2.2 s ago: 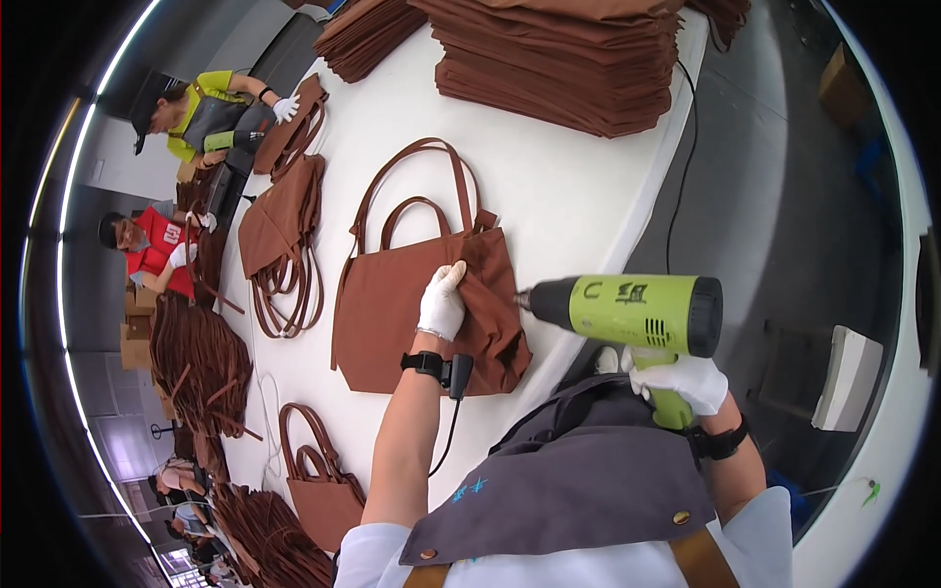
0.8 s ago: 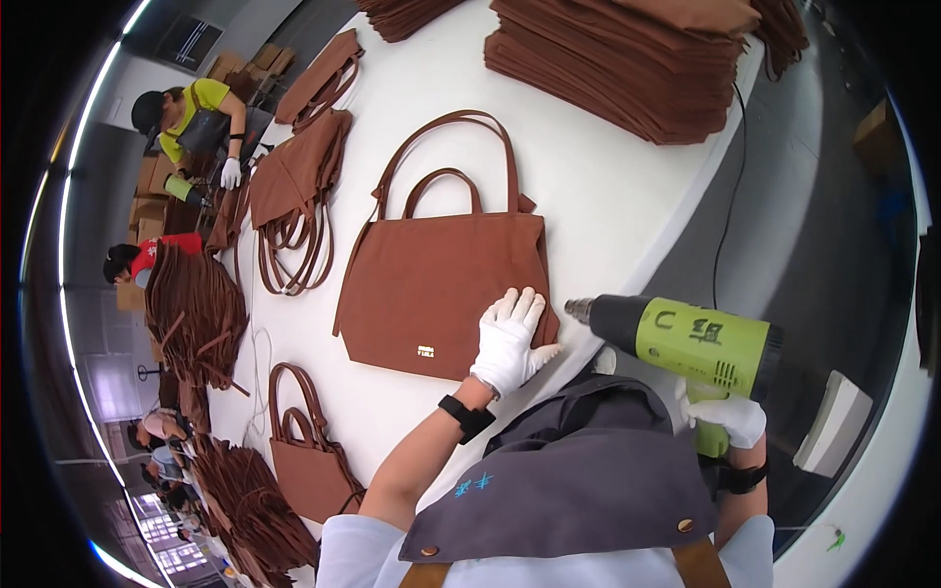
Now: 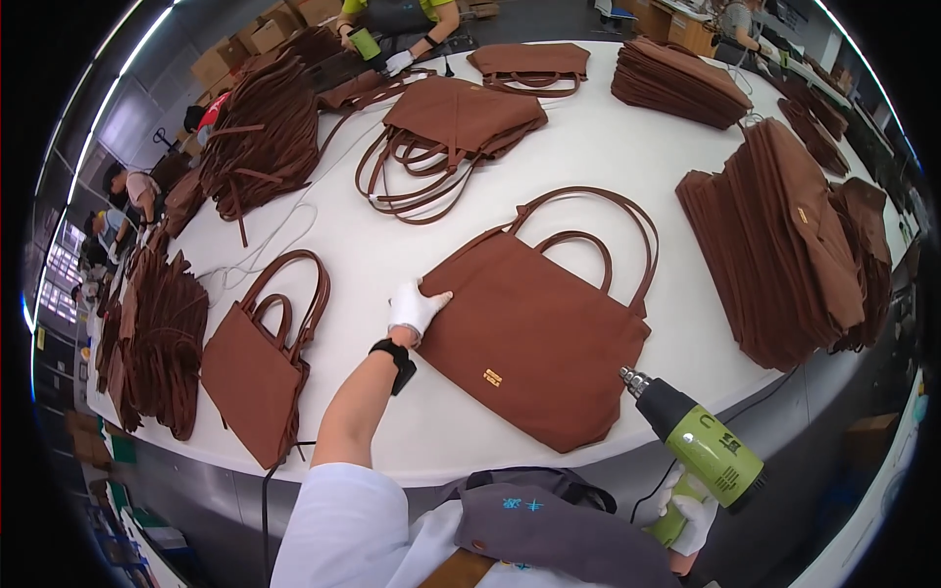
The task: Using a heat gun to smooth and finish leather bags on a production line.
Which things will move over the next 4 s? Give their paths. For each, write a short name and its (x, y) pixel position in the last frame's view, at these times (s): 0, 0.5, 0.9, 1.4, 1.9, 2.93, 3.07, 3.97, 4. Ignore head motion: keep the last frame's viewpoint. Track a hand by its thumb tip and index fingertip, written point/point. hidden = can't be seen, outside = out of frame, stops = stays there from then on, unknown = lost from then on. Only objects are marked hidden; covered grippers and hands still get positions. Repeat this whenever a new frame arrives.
green heat gun: (701, 444) (664, 421) (643, 423) (629, 401) (603, 432) (634, 431) (606, 441) (639, 449) (643, 453)
brown leather tote bag: (526, 338) (549, 360) (551, 359) (567, 373) (581, 363) (573, 367) (577, 368) (568, 378) (571, 376)
left hand: (452, 298)/(426, 281) (470, 377)/(464, 375) (492, 351)/(474, 337) (530, 398)/(526, 364) (556, 430)/(559, 415) (562, 430)/(559, 406) (561, 437)/(561, 415) (491, 402)/(489, 363) (490, 399)/(484, 362)
right hand: (678, 499)/(688, 462) (643, 487)/(651, 443) (617, 495)/(630, 450) (600, 476)/(621, 435) (581, 505)/(592, 468) (597, 512)/(609, 472) (576, 511)/(590, 474) (599, 518)/(616, 480) (600, 520)/(616, 482)

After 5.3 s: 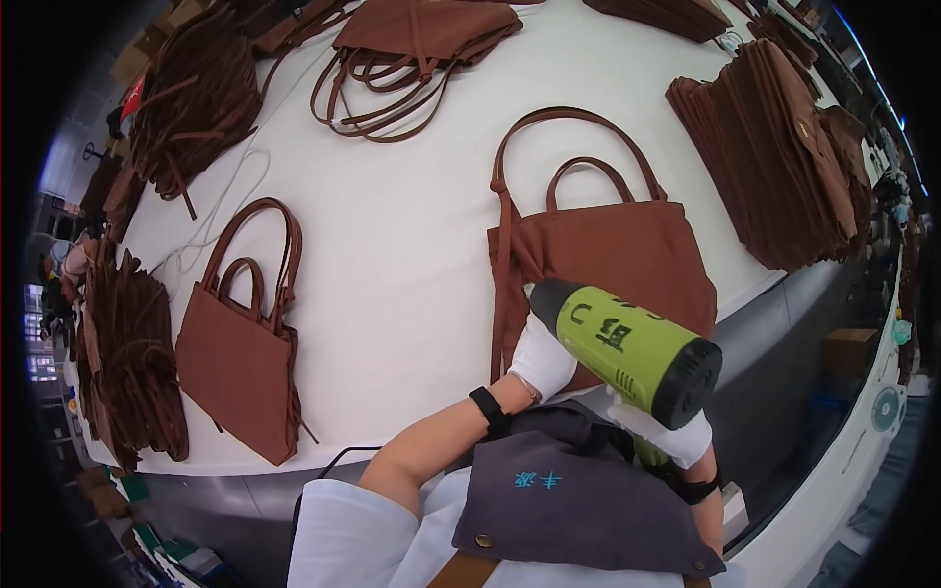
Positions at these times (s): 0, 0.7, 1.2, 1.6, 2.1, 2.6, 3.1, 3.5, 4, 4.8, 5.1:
green heat gun: (625, 344) (680, 363) (685, 386) (736, 363) (749, 316) (704, 401) (806, 370) (813, 370) (723, 271) (668, 212) (643, 330)
brown leather tote bag: (603, 279) (601, 286) (594, 288) (577, 284) (575, 282) (590, 281) (698, 135) (573, 232) (562, 232) stops
left hand: (577, 339)/(576, 322) (496, 348)/(495, 320) (509, 223)/(489, 221) (498, 221)/(494, 229) (495, 221)/(492, 227) (508, 200)/(503, 203) (669, 210)/(682, 185) (571, 389)/(577, 373) (492, 191)/(475, 181) (508, 166)/(492, 185) (510, 167)/(493, 182)
right hand: (612, 417)/(613, 383) (662, 435)/(663, 391) (662, 447)/(671, 409) (706, 411)/(712, 388) (718, 357)/(725, 334) (703, 456)/(711, 420) (782, 406)/(786, 381) (789, 400)/(796, 378) (707, 323)/(709, 297) (663, 269)/(657, 252) (661, 389)/(655, 342)

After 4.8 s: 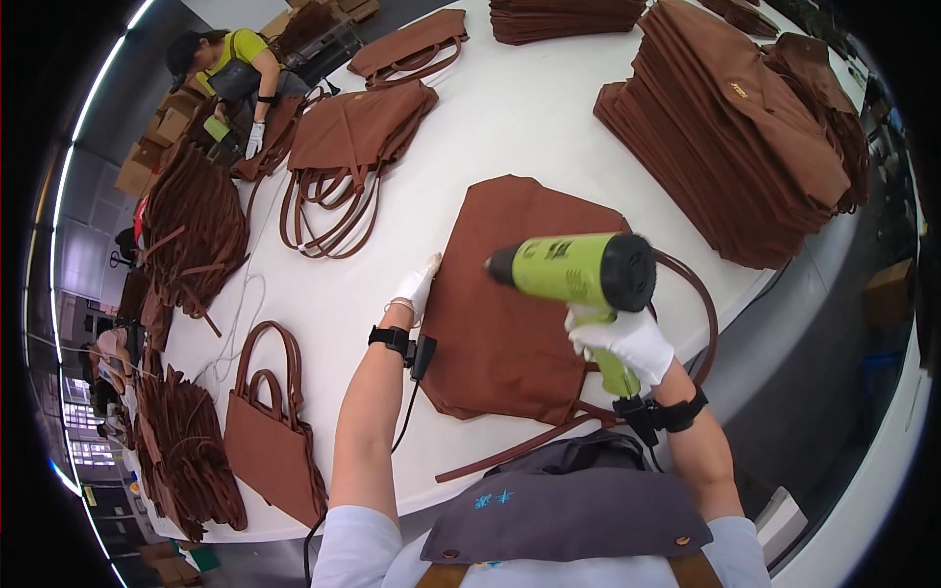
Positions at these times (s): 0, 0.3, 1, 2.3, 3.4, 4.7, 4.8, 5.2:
green heat gun: (576, 270) (579, 396) (596, 248) (755, 389) (773, 356) (765, 381) (766, 388) (748, 365)
brown leather tote bag: (515, 301) (517, 296) (521, 305) outside (801, 89) (764, 120) (751, 115) (741, 89)
left hand: (444, 253)/(445, 269) (446, 254)/(444, 266) (476, 270)/(447, 265) outside (681, 32)/(695, 20) (694, 58)/(673, 30) (686, 64)/(658, 36) (629, 75)/(602, 61)
right hand: (577, 336)/(574, 316) (604, 453)/(597, 404) (581, 316)/(579, 289) (732, 444)/(736, 411) (763, 405)/(761, 374) (773, 418)/(773, 399) (783, 419)/(784, 400) (773, 333)/(759, 306)

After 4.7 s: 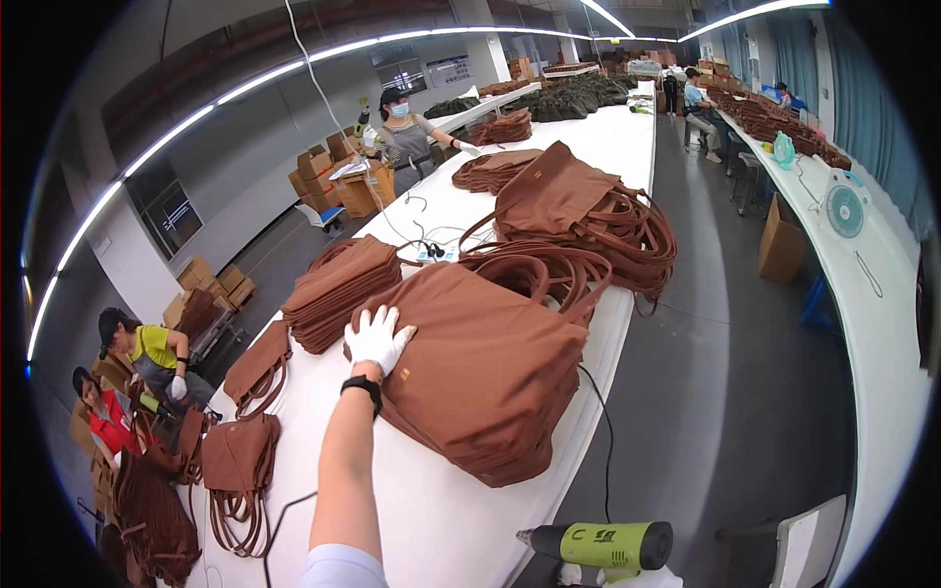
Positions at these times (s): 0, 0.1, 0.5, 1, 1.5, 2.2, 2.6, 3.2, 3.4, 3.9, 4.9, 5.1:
green heat gun: (603, 545) (607, 550) (548, 558) outside outside outside outside outside outside outside (314, 528) (337, 520)
brown leather tote bag: (468, 353) (467, 348) (430, 347) stops
left hand: (407, 329)/(388, 309) (412, 331)/(389, 316) (363, 385)/(350, 376) outside outside outside outside outside outside outside (308, 563)/(304, 567) (310, 562)/(307, 564)
right hand: (631, 566)/(628, 549) (645, 560)/(643, 541) (552, 528)/(532, 512) outside/(384, 581) outside outside outside outside outside outside (329, 562)/(328, 548) (353, 554)/(351, 540)

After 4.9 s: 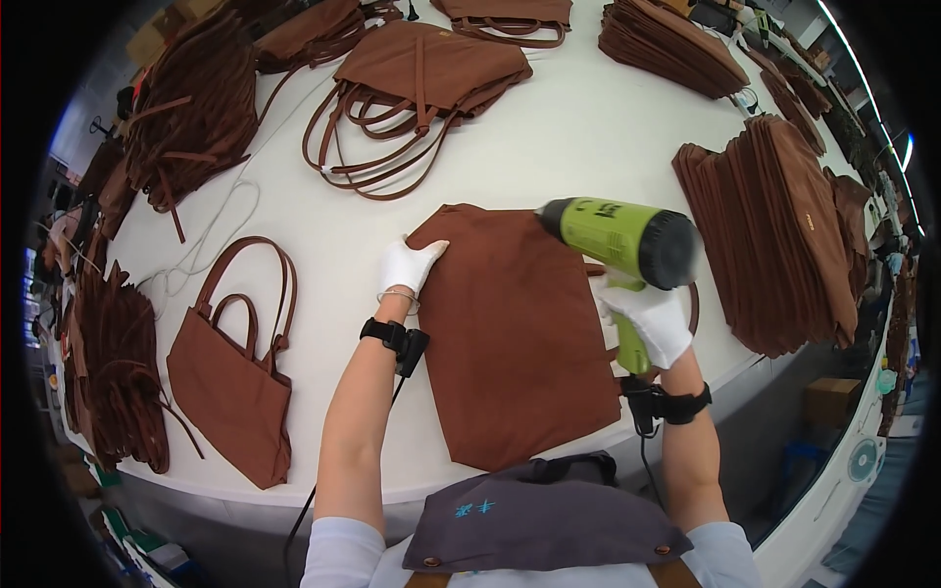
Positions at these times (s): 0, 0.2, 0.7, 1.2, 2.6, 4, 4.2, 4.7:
green heat gun: (620, 240) (666, 258) (651, 251) (570, 234) (818, 393) (532, 302) (562, 264) (629, 250)
brown leather tote bag: (512, 335) (513, 333) (513, 335) (508, 338) (596, 295) (507, 324) (499, 319) (507, 316)
left hand: (445, 245)/(415, 242) (452, 245)/(424, 241) (452, 246)/(426, 245) (450, 247)/(426, 245) (528, 429)/(578, 410) (415, 288)/(415, 307) (404, 283)/(410, 314) (405, 286)/(409, 305)
right hand: (601, 295)/(603, 273) (647, 309)/(650, 288) (635, 302)/(639, 279) (560, 293)/(558, 269) (785, 426)/(795, 404) (533, 367)/(524, 336) (553, 330)/(551, 307) (613, 305)/(616, 285)

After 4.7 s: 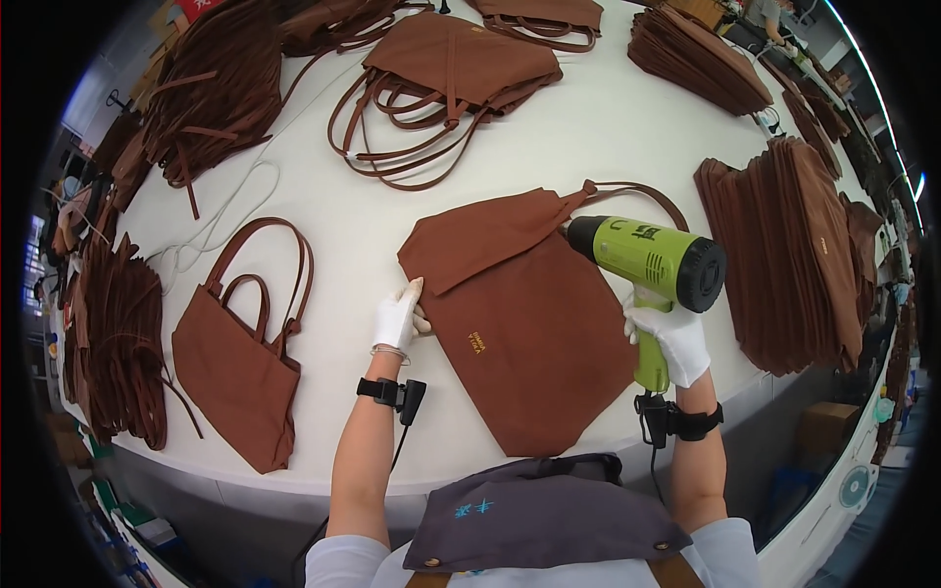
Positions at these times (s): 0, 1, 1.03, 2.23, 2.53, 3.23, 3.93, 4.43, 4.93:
green heat gun: (650, 259) (620, 321) (622, 321) (668, 352) (658, 434) (665, 457) (694, 458) (720, 445) (698, 354)
brown leather tote bag: (522, 316) (510, 314) (510, 313) (519, 312) (519, 312) (530, 323) (532, 322) (540, 325) (502, 326)
left hand: (421, 279)/(424, 299) (417, 276)/(420, 299) (417, 276)/(420, 298) (570, 364)/(574, 319) (526, 465)/(551, 446) (510, 411)/(521, 406) (638, 337)/(632, 316) (535, 320)/(534, 344) (465, 379)/(483, 397)
right hand: (631, 312)/(635, 292) (597, 381)/(599, 355) (599, 383)/(600, 357) (641, 407)/(646, 383) (651, 482)/(653, 452) (640, 501)/(651, 477) (663, 495)/(675, 473) (699, 490)/(699, 472) (689, 408)/(684, 384)

